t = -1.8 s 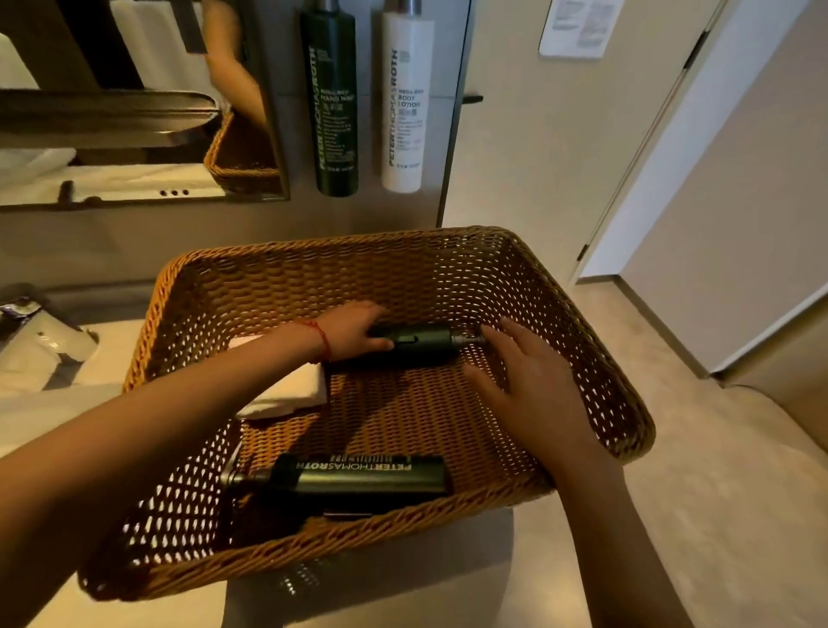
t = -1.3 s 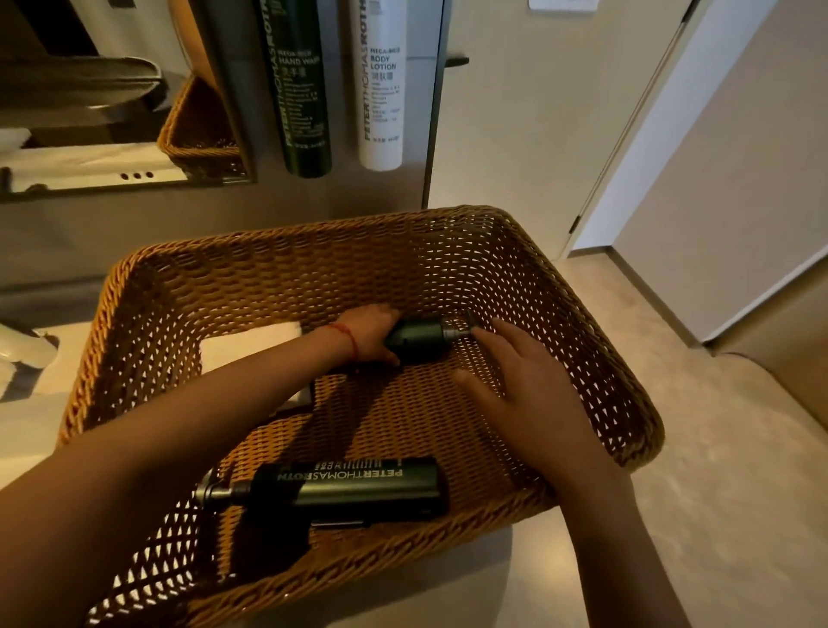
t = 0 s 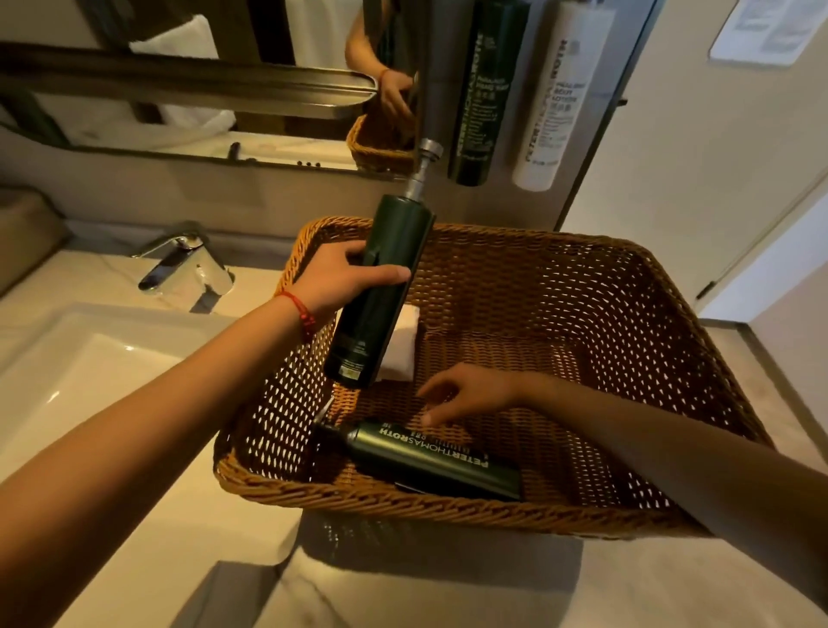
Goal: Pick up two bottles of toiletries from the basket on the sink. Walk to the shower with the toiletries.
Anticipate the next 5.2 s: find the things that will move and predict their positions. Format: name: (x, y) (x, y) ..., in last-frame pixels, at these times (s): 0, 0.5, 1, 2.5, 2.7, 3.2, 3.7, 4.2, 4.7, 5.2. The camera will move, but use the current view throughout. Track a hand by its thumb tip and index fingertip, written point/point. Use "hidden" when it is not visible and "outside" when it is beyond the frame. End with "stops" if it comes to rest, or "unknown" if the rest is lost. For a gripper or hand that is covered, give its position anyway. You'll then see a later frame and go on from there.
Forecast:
dark green shampoo pump bottle: (382, 285) (375, 290) (383, 285) outside outside hidden hidden hidden hidden hidden
dark green body cleanser pump bottle: (427, 458) (433, 460) (540, 382) outside outside hidden hidden hidden hidden hidden
left hand: (407, 275)/(399, 256) (398, 276)/(389, 259) (407, 269)/(397, 251) outside/(654, 488) unknown
right hand: (423, 417)/(416, 391) (406, 463)/(410, 442) (513, 376)/(506, 353) outside outside unknown

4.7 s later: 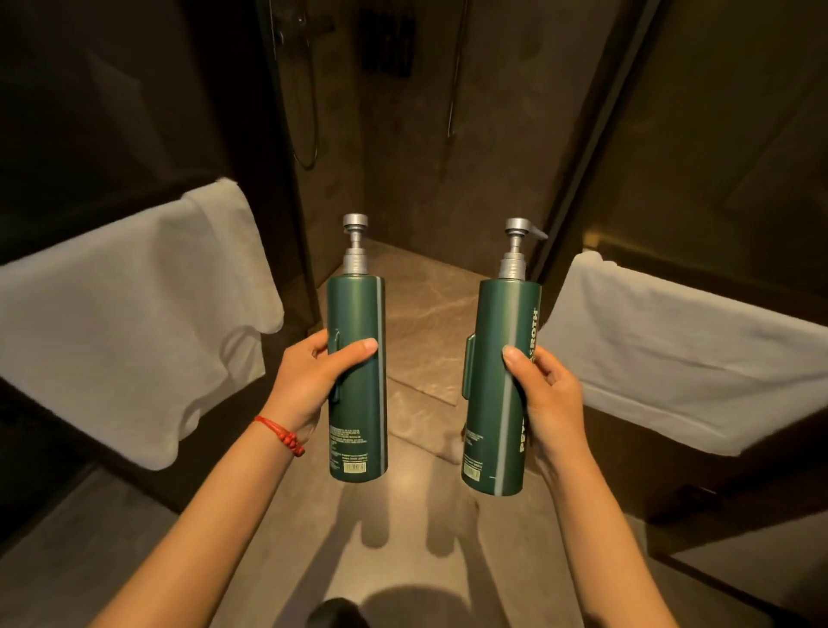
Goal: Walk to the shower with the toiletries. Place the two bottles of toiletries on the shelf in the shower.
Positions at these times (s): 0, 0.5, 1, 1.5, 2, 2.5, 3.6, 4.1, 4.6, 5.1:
dark green shampoo pump bottle: (357, 368) (359, 208) (375, 148) (384, 104) (364, 70) (342, 61) (295, 8) outside outside outside
dark green body cleanser pump bottle: (501, 375) (445, 210) (441, 153) (435, 99) (408, 68) (379, 54) outside outside outside outside
left hand: (376, 344)/(368, 335) (371, 190)/(366, 194) (383, 135)/(380, 139) (390, 92)/(388, 98) (370, 58)/(367, 67) (347, 51)/(341, 57) outside outside outside outside
right hand: (497, 350)/(497, 346) (444, 193)/(445, 198) (439, 139)/(442, 145) (433, 85)/(436, 94) (405, 55)/(409, 61) (376, 43)/(375, 50) outside outside outside outside

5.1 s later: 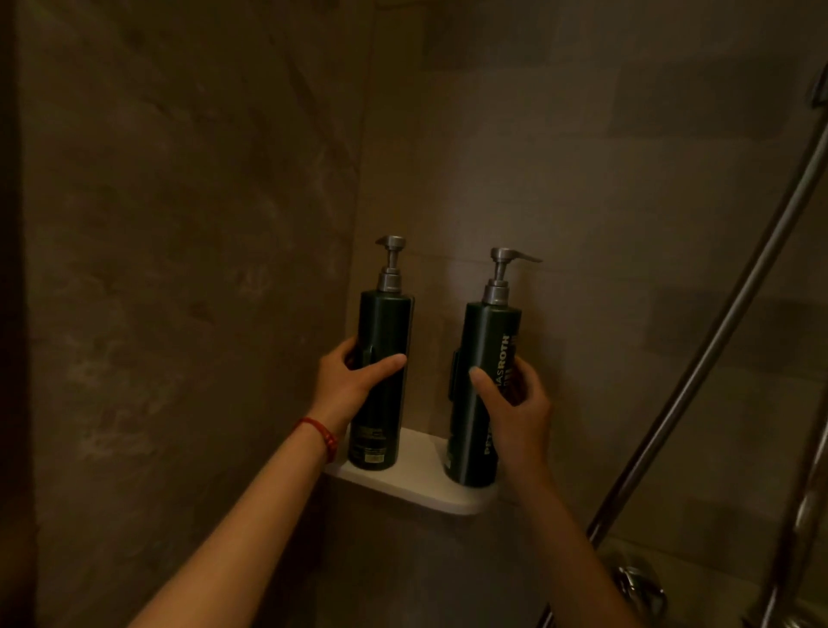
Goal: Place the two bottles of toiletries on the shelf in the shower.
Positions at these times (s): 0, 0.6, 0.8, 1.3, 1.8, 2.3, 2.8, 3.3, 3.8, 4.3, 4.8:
dark green body cleanser pump bottle: (483, 385) (480, 384) (482, 384) (485, 386) (479, 386) (476, 387) (476, 386) (477, 387) (472, 385) (464, 382) (465, 380)
left hand: (404, 356)/(385, 334) (377, 403)/(364, 356) (381, 409)/(365, 365) (392, 411)/(367, 367) (408, 413)/(370, 370) (404, 412)/(378, 369) (397, 404)/(388, 374) (395, 406)/(374, 368) (407, 414)/(384, 376) (398, 411)/(377, 376) (398, 418)/(375, 381)
right hand: (471, 373)/(496, 350) (475, 396)/(498, 358) (465, 413)/(487, 381) (472, 420)/(503, 383) (453, 427)/(493, 394) (456, 430)/(493, 390) (461, 432)/(495, 388) (465, 435)/(492, 393) (456, 434)/(486, 395) (449, 427)/(478, 391) (448, 428)/(480, 391)

